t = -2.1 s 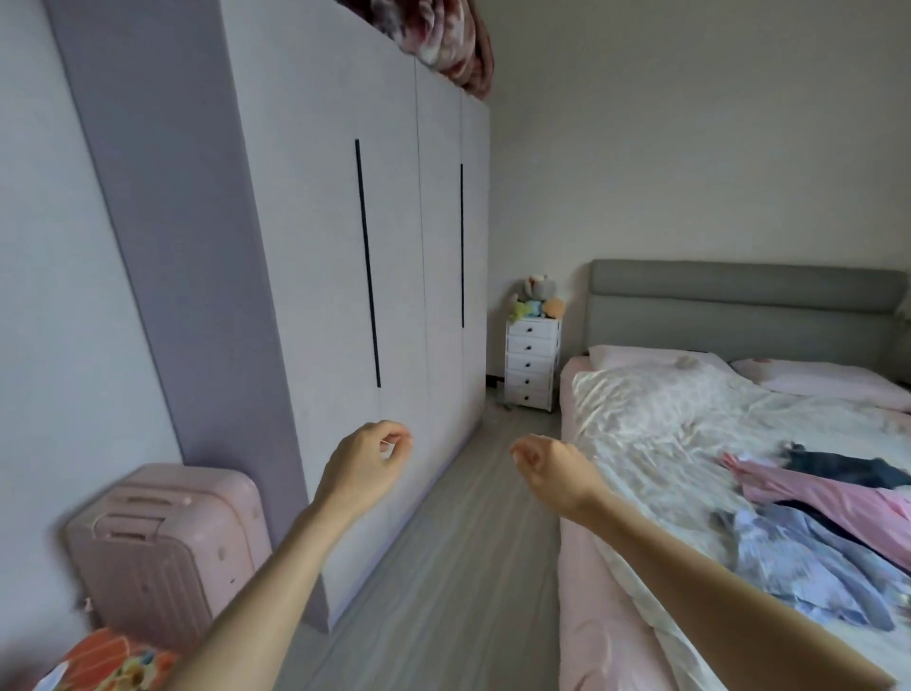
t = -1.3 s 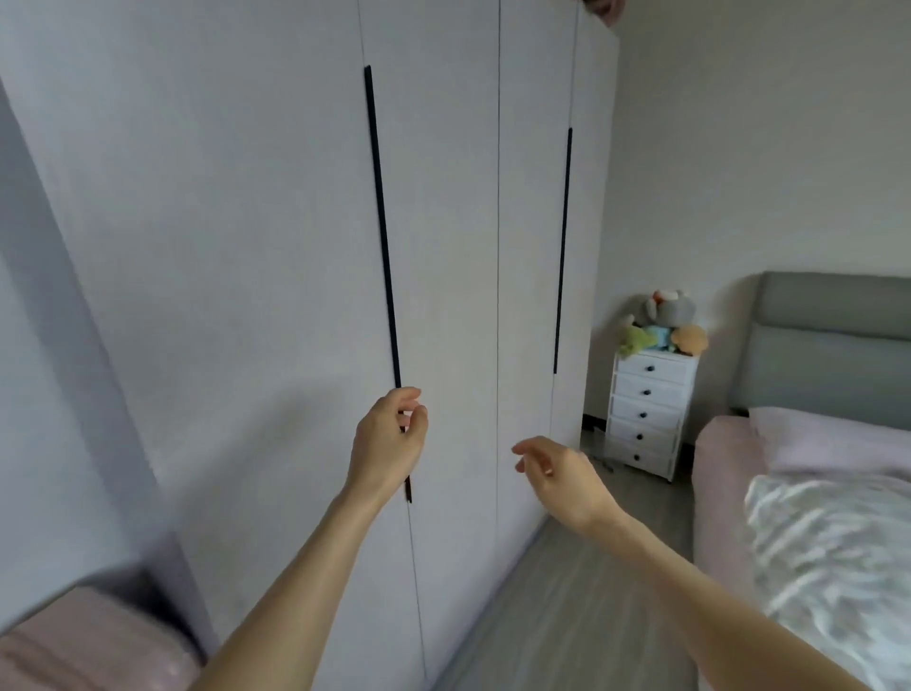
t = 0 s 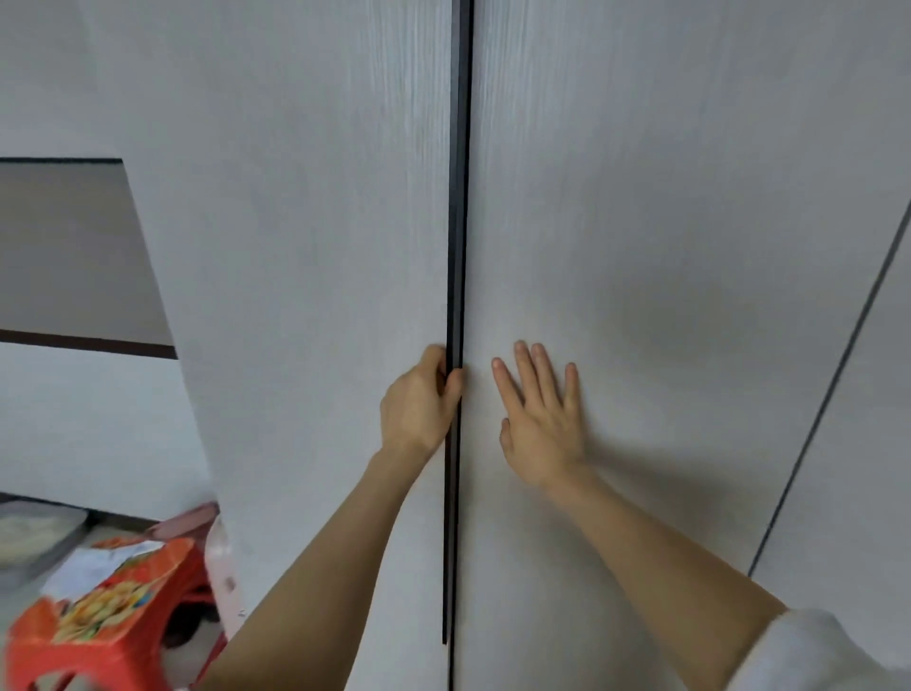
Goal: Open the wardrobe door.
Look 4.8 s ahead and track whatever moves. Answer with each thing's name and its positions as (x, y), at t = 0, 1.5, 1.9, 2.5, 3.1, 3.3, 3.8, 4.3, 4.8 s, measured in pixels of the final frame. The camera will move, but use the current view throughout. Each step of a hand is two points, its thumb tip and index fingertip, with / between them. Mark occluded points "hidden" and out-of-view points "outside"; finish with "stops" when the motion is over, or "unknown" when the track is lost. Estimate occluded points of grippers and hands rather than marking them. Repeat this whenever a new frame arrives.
wardrobe door with long black handle: (306, 313) outside outside stops
plain wardrobe door without handle: (655, 313) (655, 313) (655, 313) (655, 296) (677, 478) (819, 546) outside outside outside
left hand: (456, 367)/(442, 377) outside (294, 475)/(295, 426) (488, 338)/(481, 304) (542, 486)/(593, 471) (708, 646)/(823, 537) outside unknown
right hand: (507, 416)/(500, 353) (35, 640)/(10, 620) (416, 484)/(407, 471) (550, 422)/(538, 371) (677, 649)/(659, 568) outside/(798, 672) outside unknown

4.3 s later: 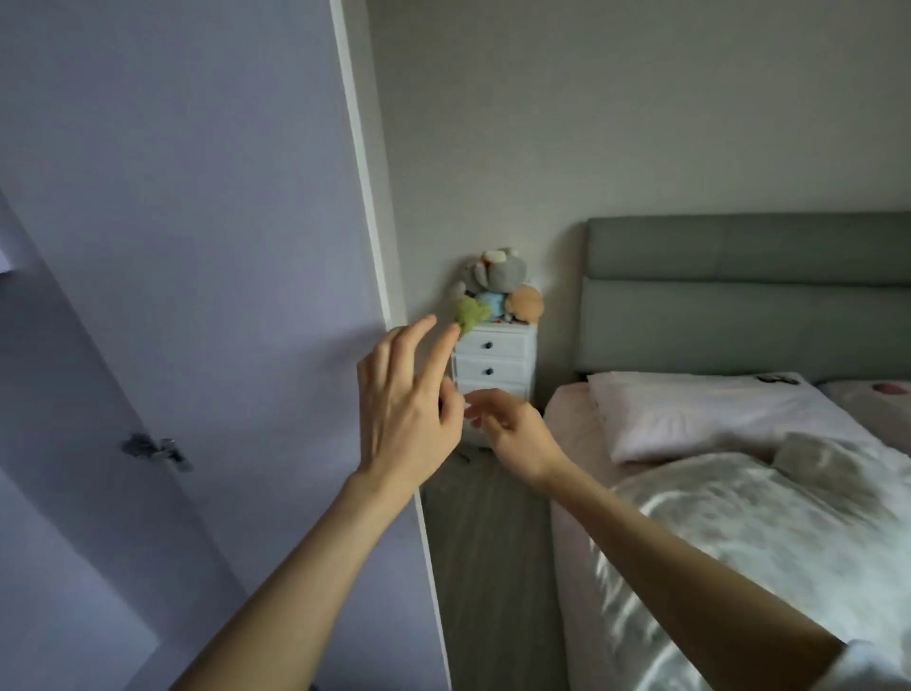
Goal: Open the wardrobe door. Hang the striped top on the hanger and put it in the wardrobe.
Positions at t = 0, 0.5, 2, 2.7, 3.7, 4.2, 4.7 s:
left hand: (437, 381)/(448, 330) (791, 669)/(810, 635) outside outside outside outside outside
right hand: (486, 416)/(463, 400) outside outside (360, 658)/(373, 687) outside outside outside

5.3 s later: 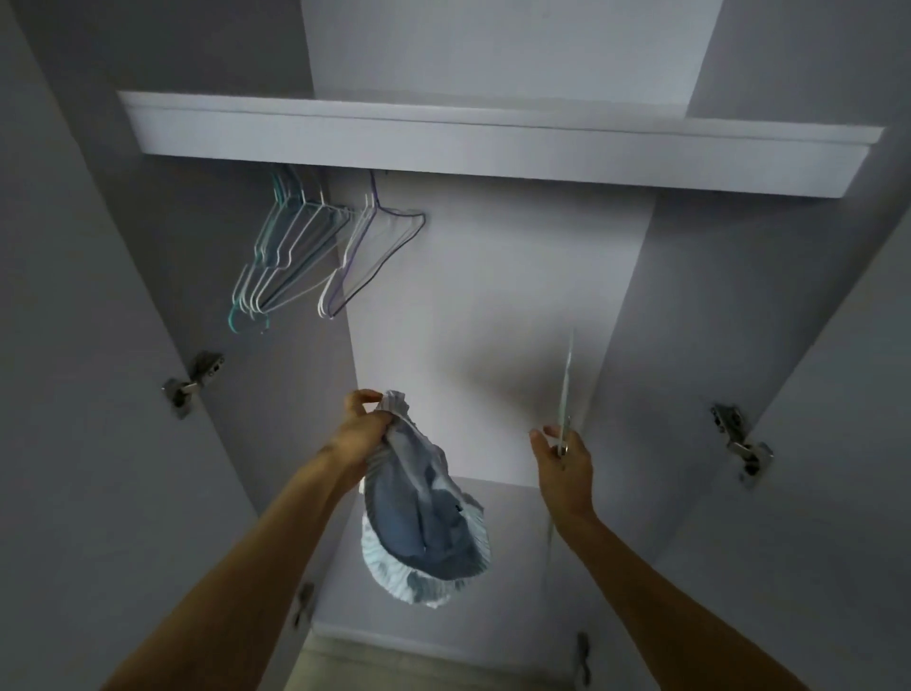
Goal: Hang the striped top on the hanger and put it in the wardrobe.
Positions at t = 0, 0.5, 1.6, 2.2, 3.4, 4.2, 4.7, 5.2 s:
blue striped top: (420, 513) (314, 606) (375, 539) (398, 509) (401, 539) (494, 519) (623, 423) (616, 353)
pale wire hanger: (562, 427) (418, 421) (439, 453) (425, 456) (397, 420) (481, 396) (611, 304) (674, 249)
left hand: (389, 412)/(381, 398) (331, 450)/(317, 455) (284, 439)/(296, 435) (243, 460)/(261, 429) (307, 435)/(324, 439) (430, 389)/(435, 369) (588, 296)/(602, 223) (600, 239)/(617, 164)
right hand: (536, 429)/(538, 430) (491, 400)/(482, 443) (475, 416)/(483, 449) (449, 420)/(465, 448) (527, 449)/(510, 425) (602, 465)/(603, 463) (687, 386)/(679, 396) (698, 324)/(705, 293)

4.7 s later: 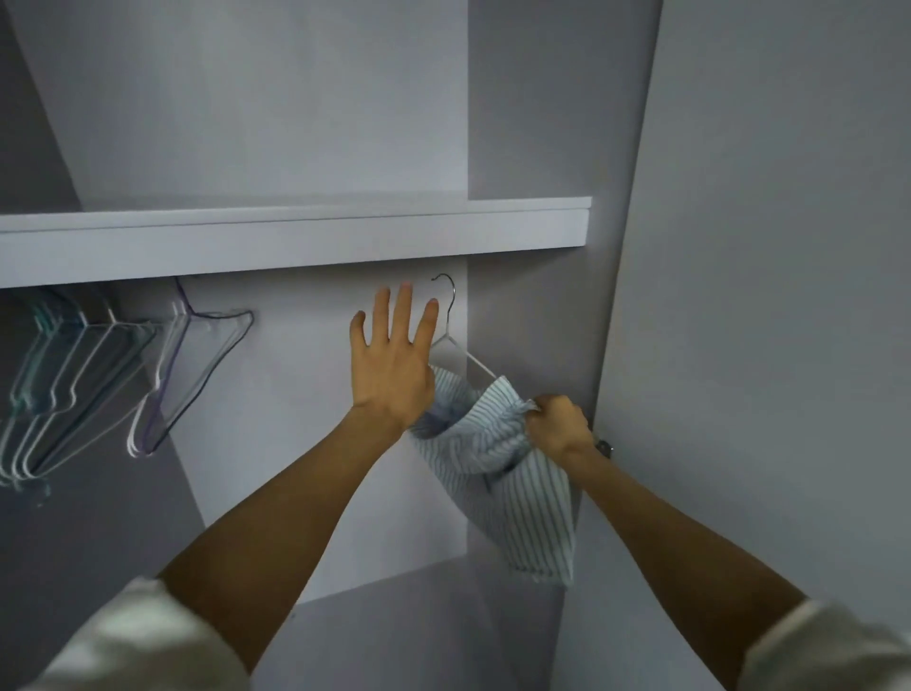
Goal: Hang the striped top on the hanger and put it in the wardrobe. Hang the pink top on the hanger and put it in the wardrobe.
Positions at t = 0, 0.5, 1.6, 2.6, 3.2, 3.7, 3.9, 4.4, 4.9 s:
blue striped top: (498, 463) (460, 399) (473, 377) hidden hidden hidden hidden hidden hidden
pale wire hanger: (455, 359) (489, 301) (480, 308) stops
left hand: (434, 357)/(427, 292) (430, 305)/(425, 243) (397, 374)/(396, 313) unknown
right hand: (536, 413)/(533, 423) (528, 358)/(524, 332) (476, 430)/(462, 403) unknown

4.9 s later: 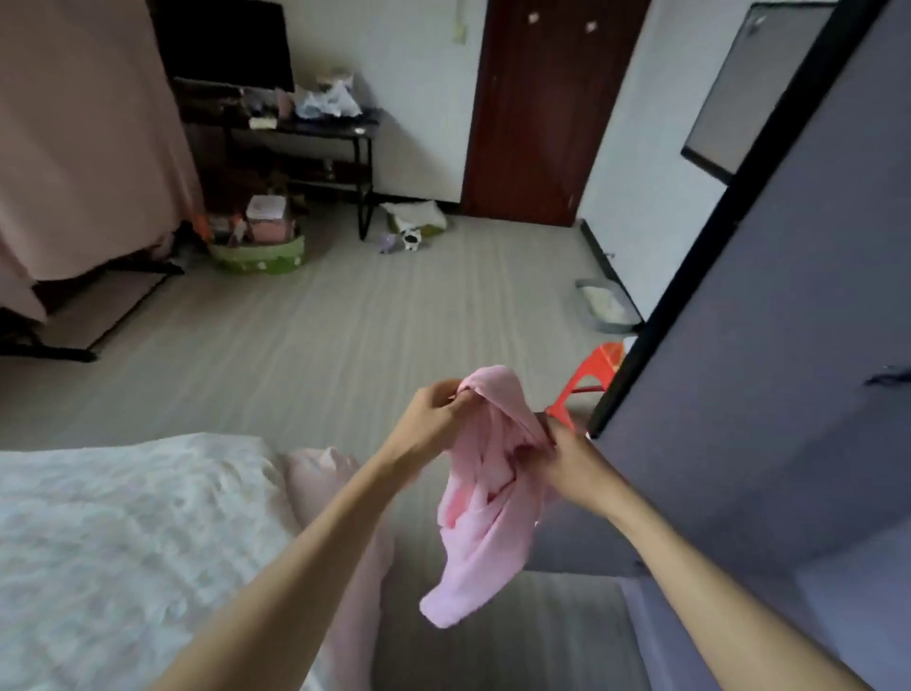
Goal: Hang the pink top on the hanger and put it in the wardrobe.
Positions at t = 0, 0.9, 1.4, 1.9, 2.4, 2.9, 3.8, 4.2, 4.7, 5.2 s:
pink sleeveless top: (487, 492) (820, 559) outside outside outside outside (858, 506) (879, 536) (767, 570) (729, 550)
left hand: (482, 388)/(482, 406) (903, 497)/(905, 486) outside outside outside outside outside outside (889, 484)/(894, 496) (870, 441)/(869, 443)
right hand: (517, 454)/(510, 432) outside outside outside outside outside outside outside outside outside

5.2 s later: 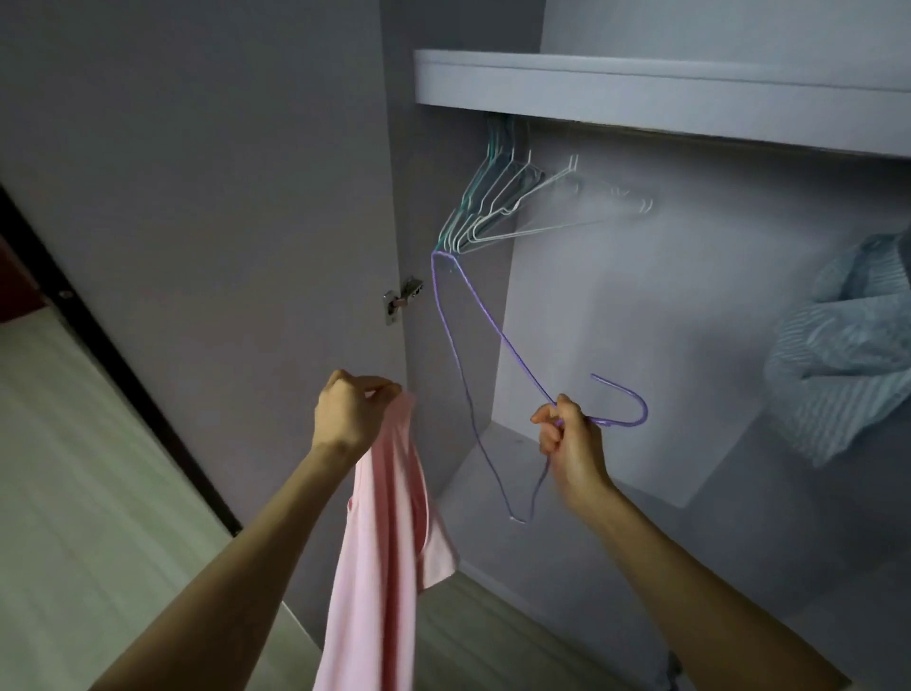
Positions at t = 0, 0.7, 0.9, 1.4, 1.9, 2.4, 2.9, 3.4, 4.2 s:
pink sleeveless top: (382, 549) (418, 467) (416, 482) (406, 527) (419, 515) (439, 515) (453, 533) (451, 526) (499, 517)
purple hanger: (505, 406) (468, 302) (459, 361) (492, 392) (471, 395) (444, 397) (447, 393) (435, 392) (529, 390)
left hand: (386, 385)/(391, 383) (388, 307)/(399, 314) (341, 306)/(353, 312) (295, 354)/(302, 352) (328, 375)/(336, 375) (377, 397)/(382, 382) (365, 400)/(384, 406) (353, 396)/(372, 399) (409, 377)/(421, 382)
right hand: (555, 402)/(540, 424) (507, 345)/(507, 352) (515, 364)/(523, 372) (537, 347)/(536, 366) (495, 340)/(498, 359) (444, 336)/(463, 361) (538, 346)/(519, 329) (561, 370)/(547, 365) (651, 408)/(646, 406)

